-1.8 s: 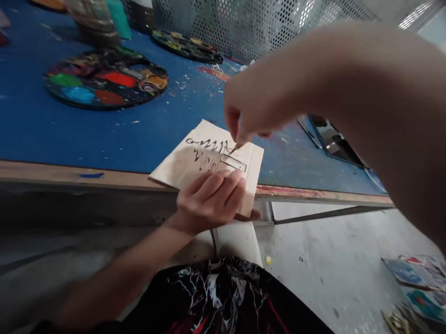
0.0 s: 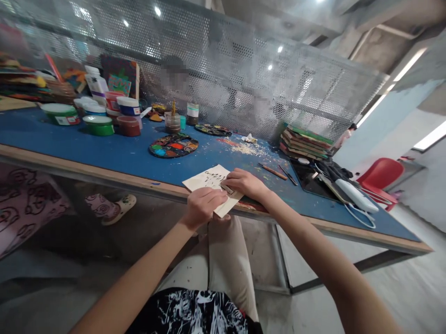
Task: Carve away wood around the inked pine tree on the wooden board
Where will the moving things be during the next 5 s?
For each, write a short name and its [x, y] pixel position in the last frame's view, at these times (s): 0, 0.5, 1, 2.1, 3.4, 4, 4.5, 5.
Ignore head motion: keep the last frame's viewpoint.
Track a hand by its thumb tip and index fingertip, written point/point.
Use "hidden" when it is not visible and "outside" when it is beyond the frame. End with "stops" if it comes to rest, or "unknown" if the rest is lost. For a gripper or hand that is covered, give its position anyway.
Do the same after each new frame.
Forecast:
right hand: [227, 186]/[221, 185] [230, 188]/[230, 186] [294, 109]/[279, 96] [238, 173]/[239, 169] [227, 192]/[227, 185] stops

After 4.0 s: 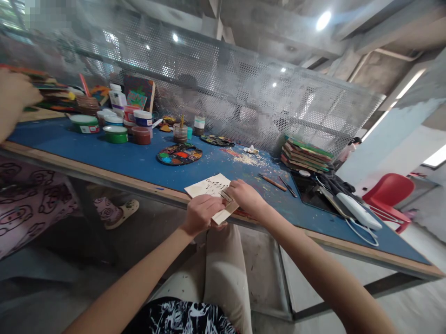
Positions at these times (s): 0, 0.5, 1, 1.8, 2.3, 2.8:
right hand: [228, 201]/[228, 195] [228, 200]/[229, 196] [228, 202]/[227, 195] [249, 169]/[243, 160] [231, 194]/[231, 194] [259, 176]/[258, 162]

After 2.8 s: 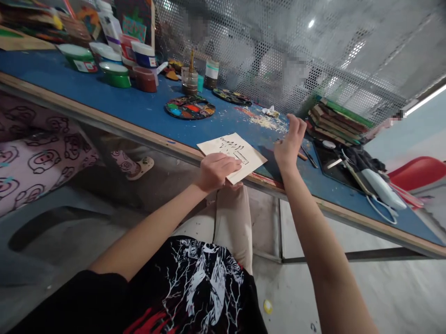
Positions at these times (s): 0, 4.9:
wooden-handled carving gouge: [301, 155] [295, 132]
right hand: [276, 139]/[278, 122] [294, 146]/[295, 140]

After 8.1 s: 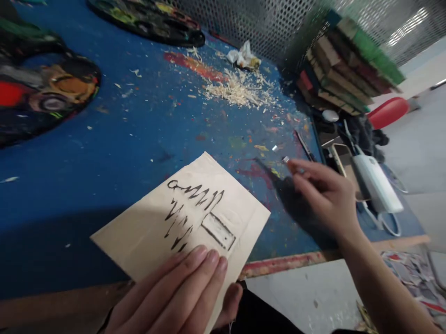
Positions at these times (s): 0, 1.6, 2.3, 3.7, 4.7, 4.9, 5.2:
wooden-handled carving gouge: [301, 172] [245, 223] [272, 250] [262, 237] [266, 240] [270, 246] [271, 246]
right hand: [298, 183]/[291, 168] [260, 253]/[244, 228] [290, 273]/[267, 250] [283, 259]/[260, 238] [283, 262]/[263, 243] [293, 271]/[272, 252] [297, 269]/[271, 248]

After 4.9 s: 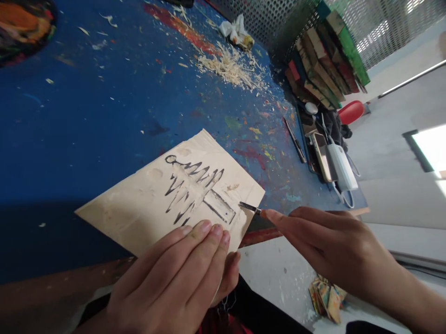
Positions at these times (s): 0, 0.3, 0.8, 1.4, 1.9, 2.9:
wooden-handled carving gouge: [266, 214] [266, 214] [260, 214] [257, 211] [256, 210] [253, 207]
left hand: [231, 251]/[232, 240] [228, 253]/[232, 242] [224, 250]/[230, 245] [228, 247]/[229, 250] [228, 253]/[231, 247] [225, 259]/[231, 251]
right hand: [286, 231]/[268, 218] [289, 230]/[267, 216] [280, 234]/[263, 215] [273, 229]/[257, 213] [271, 231]/[255, 210] [268, 225]/[250, 211]

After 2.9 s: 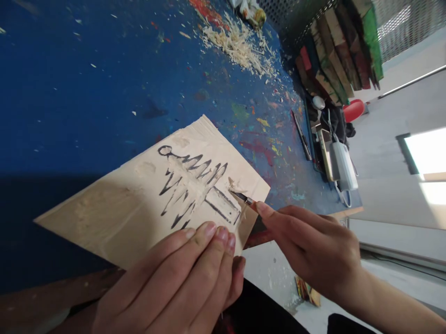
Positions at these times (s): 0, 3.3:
wooden board with inked pine tree: [178, 195] [152, 195]
wooden-handled carving gouge: [259, 207] [297, 180]
left hand: [227, 262]/[234, 255] [97, 324]/[156, 260]
right hand: [275, 226]/[257, 211] [290, 164]/[290, 152]

